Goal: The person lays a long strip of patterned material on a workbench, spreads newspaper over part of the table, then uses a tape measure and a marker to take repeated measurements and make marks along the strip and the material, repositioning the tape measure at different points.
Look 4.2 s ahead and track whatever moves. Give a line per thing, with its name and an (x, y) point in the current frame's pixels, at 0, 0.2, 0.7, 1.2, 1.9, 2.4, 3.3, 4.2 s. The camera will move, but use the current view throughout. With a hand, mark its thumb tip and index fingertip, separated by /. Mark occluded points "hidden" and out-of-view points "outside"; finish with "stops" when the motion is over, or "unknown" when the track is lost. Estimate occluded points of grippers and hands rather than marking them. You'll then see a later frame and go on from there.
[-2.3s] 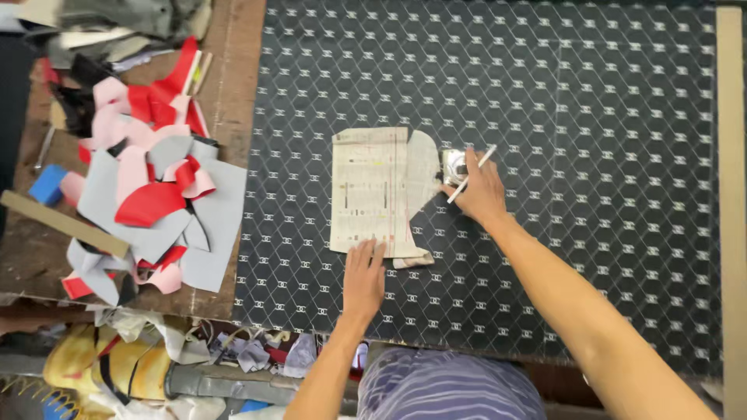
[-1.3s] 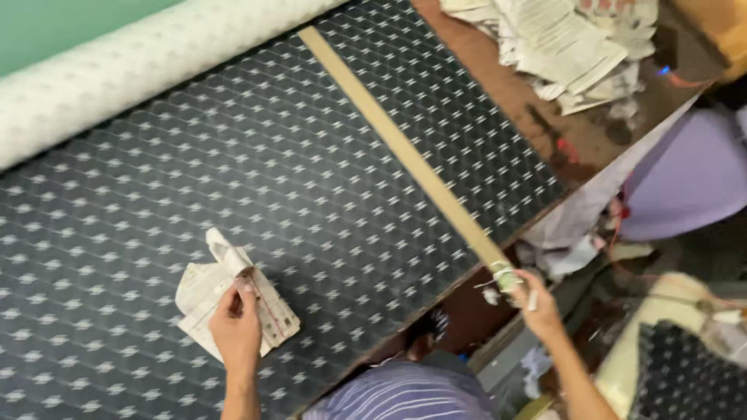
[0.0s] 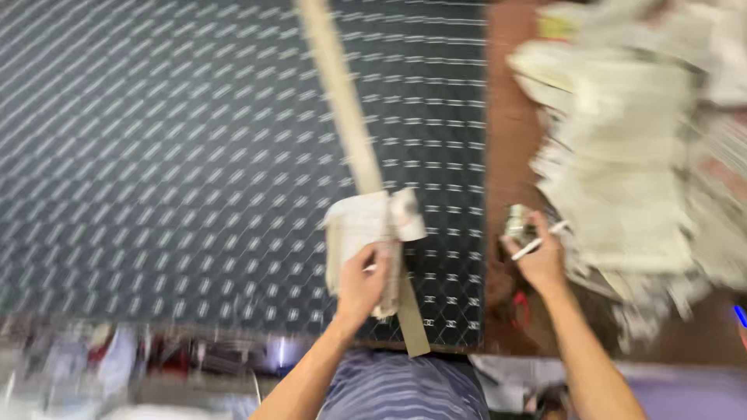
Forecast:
silver tape measure: (517, 225) (526, 186) (555, 192) stops
white marking pencil: (538, 240) (548, 194) (623, 246) (721, 160) outside (729, 156) (606, 233) (723, 230)
small pale newspaper pattern: (371, 243) (389, 241) (529, 242) (672, 117) outside hidden hidden hidden
large folded newspaper pattern with dense text: (630, 163) (630, 163) (630, 163) (630, 163) (630, 163) (601, 173) (494, 174) (507, 192)
left hand: (385, 254)/(386, 243) (413, 253)/(411, 242) (580, 251)/(566, 227) (655, 215)/(647, 188) (565, 209)/(553, 194) (574, 265)/(568, 247) (553, 271)/(525, 248) (524, 280)/(508, 260)
right hand: (504, 240)/(531, 214) (514, 205)/(535, 170) (598, 248)/(587, 202) outside outside (720, 150)/(734, 130) (581, 232)/(590, 213) (694, 224)/(714, 205)

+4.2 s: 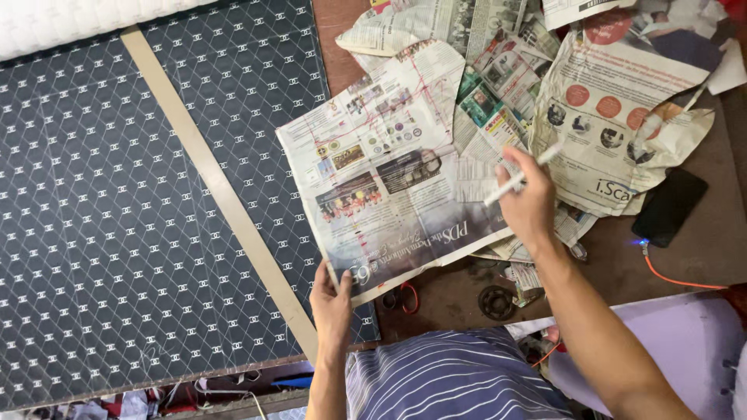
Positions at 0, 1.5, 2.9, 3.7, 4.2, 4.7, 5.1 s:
white marking pencil: (522, 175) (522, 274) (599, 204) (675, 190) (671, 181) (634, 145) (618, 148)
large folded newspaper pattern with dense text: (379, 175) (370, 234) (460, 189) (633, 133) (651, 106) (642, 96) (642, 96)
curved newspaper pattern with black-and-white pictures: (420, 23) (420, 23) (420, 23) (420, 23) (442, 20) outside (405, 12)
left hand: (348, 273)/(336, 256) (346, 334)/(338, 301) (393, 306)/(392, 282) (387, 194)/(383, 178) (408, 43)/outside outside outside
right hand: (497, 176)/(507, 152) (507, 261)/(507, 248) (582, 190)/(597, 167) (661, 185)/(687, 176) (660, 166)/(688, 153) (610, 132)/(625, 121) (598, 135)/(607, 125)

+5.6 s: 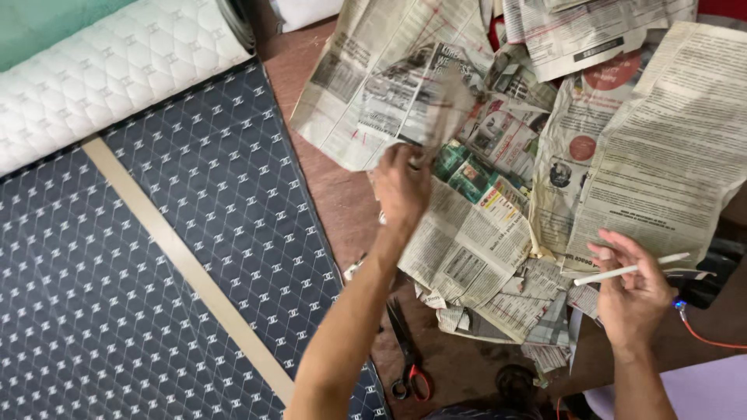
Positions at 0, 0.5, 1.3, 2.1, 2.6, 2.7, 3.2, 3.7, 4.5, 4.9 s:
white marking pencil: (631, 270) (630, 281) (613, 281) (573, 269) (547, 267) (542, 262) (500, 199) (582, 239) (580, 313) (610, 318)
newspaper pattern with crossword: (423, 126) (476, 141) (540, 180) (552, 180) (409, 176) (408, 182) (412, 165) (399, 197) stops
bundle of newspaper patterns with green photo: (467, 231) (467, 231) (529, 311) (511, 307) (490, 287) (490, 287) (490, 291) (523, 296) (531, 311) (557, 319)
left hand: (426, 157)/(421, 154) (441, 207)/(450, 179) (509, 256)/(516, 241) (486, 271)/(485, 247) (384, 200)/(378, 192) (384, 212)/(376, 199) (388, 215)/(388, 217) (376, 217)/(371, 204) (522, 350)/(523, 330) (432, 310)/(428, 287)
right hand: (600, 251)/(612, 235) (601, 263)/(613, 245) (586, 262)/(595, 245) (555, 251)/(561, 228) (525, 259)/(528, 236) (519, 255)/(520, 234) (478, 199)/(486, 175) (563, 238)/(556, 217) (547, 302)/(576, 268) (578, 308)/(603, 278)

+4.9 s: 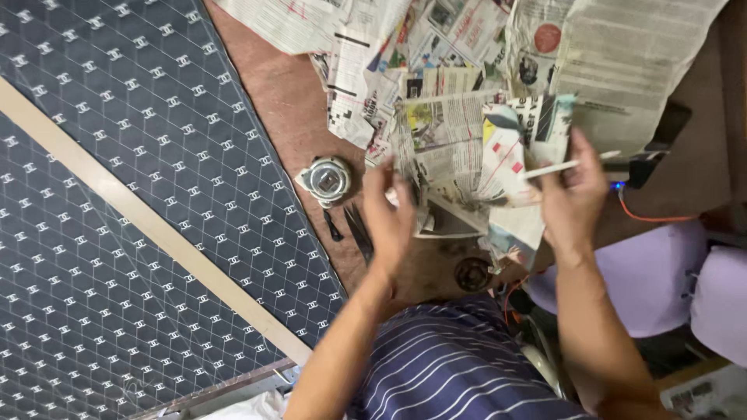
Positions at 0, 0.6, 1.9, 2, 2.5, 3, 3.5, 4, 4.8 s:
white marking pencil: (568, 166) (535, 191) (539, 197) (551, 195) (552, 198) (541, 210) (572, 210) (575, 212) (582, 218)
bundle of newspaper patterns with green photo: (519, 175) (516, 176) (531, 173) (536, 176) (535, 176) (513, 164) (528, 177) (530, 180) (537, 178)
large newspaper pattern with color photos and red writing: (455, 33) (455, 33) (455, 33) (455, 33) (455, 33) (455, 33) (455, 33) (440, 81) (468, 71)
left hand: (397, 179)/(392, 156) (483, 219)/(493, 199) (514, 244)/(510, 209) (475, 225)/(464, 205) (432, 223)/(428, 215) (517, 247)/(518, 225) (417, 167)/(406, 154) (425, 139)/(411, 140) (464, 141)/(460, 139)
right hand: (540, 161)/(565, 127) (512, 180)/(530, 149) (516, 187)/(537, 158) (525, 183)/(540, 164) (527, 186)/(542, 166) (518, 199)/(549, 157) (556, 192)/(572, 169) (558, 196)/(571, 175) (566, 202)/(579, 184)

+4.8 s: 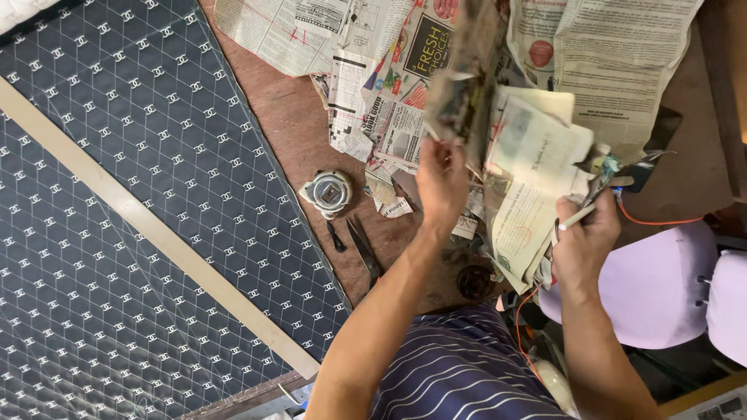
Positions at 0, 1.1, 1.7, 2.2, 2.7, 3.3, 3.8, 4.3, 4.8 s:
white marking pencil: (580, 215) (597, 236) (590, 232) (585, 236) (514, 216) (491, 240) (409, 298) (172, 391) outside
bundle of newspaper patterns with green photo: (537, 181) (563, 178) (564, 174) (565, 168) (493, 167) (458, 168) stops
large newspaper pattern with color photos and red writing: (465, 82) (408, 129) (359, 169) (345, 209) (347, 226) (326, 247) (170, 372) outside outside
left hand: (459, 144)/(455, 143) (351, 175)/(345, 174) (301, 226)/(295, 229) (312, 281)/(311, 274) (286, 276)/(281, 277) (299, 203)/(300, 191) (147, 379)/(128, 373) outside outside
right hand: (563, 200)/(574, 181) (592, 221)/(599, 195) (582, 219)/(591, 191) (576, 222)/(581, 199) (495, 210)/(508, 179) (460, 241)/(475, 209) (383, 294)/(386, 270) outside outside

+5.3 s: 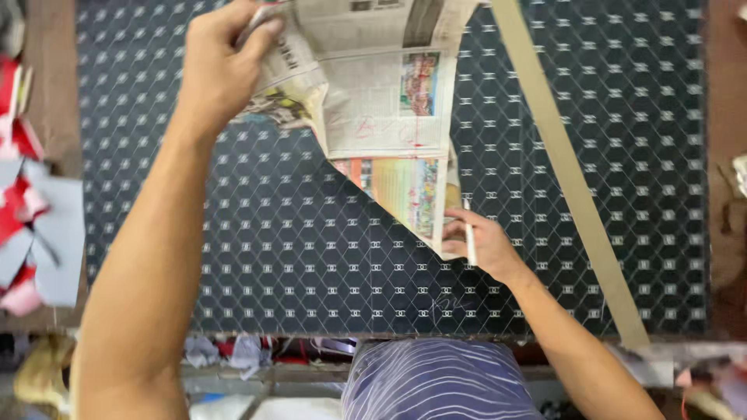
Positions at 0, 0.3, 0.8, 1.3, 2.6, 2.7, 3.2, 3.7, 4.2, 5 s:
silver tape measure: (740, 175) (740, 175) (740, 175) (740, 175) (406, 336) (343, 356) (302, 373) (325, 336) (344, 336) (302, 250)
white marking pencil: (469, 236) (402, 255) (507, 272) (667, 213) (437, 341) (372, 358) (327, 374) (370, 342) (380, 325) (497, 245)
large newspaper pattern with color photos and red writing: (379, 111) (346, 137) (397, 195) (463, 152) (424, 183) stops
left hand: (272, 28)/(276, 12) (252, 56)/(260, 52) (385, 44)/(382, 43) (448, 115)/(448, 90) (391, 289)/(406, 263) (353, 293)/(381, 283) (305, 344)/(332, 328) (334, 354)/(330, 324) (350, 356)/(358, 312) (314, 246)/(312, 237)
right hand: (444, 251)/(442, 216) (381, 254)/(384, 241) (485, 257)/(486, 254) (636, 198)/(651, 191) (403, 355)/(415, 309) (335, 384)/(351, 329) (299, 380)/(307, 347) (346, 341)/(345, 319) (356, 342)/(359, 318) (471, 248)/(472, 241)

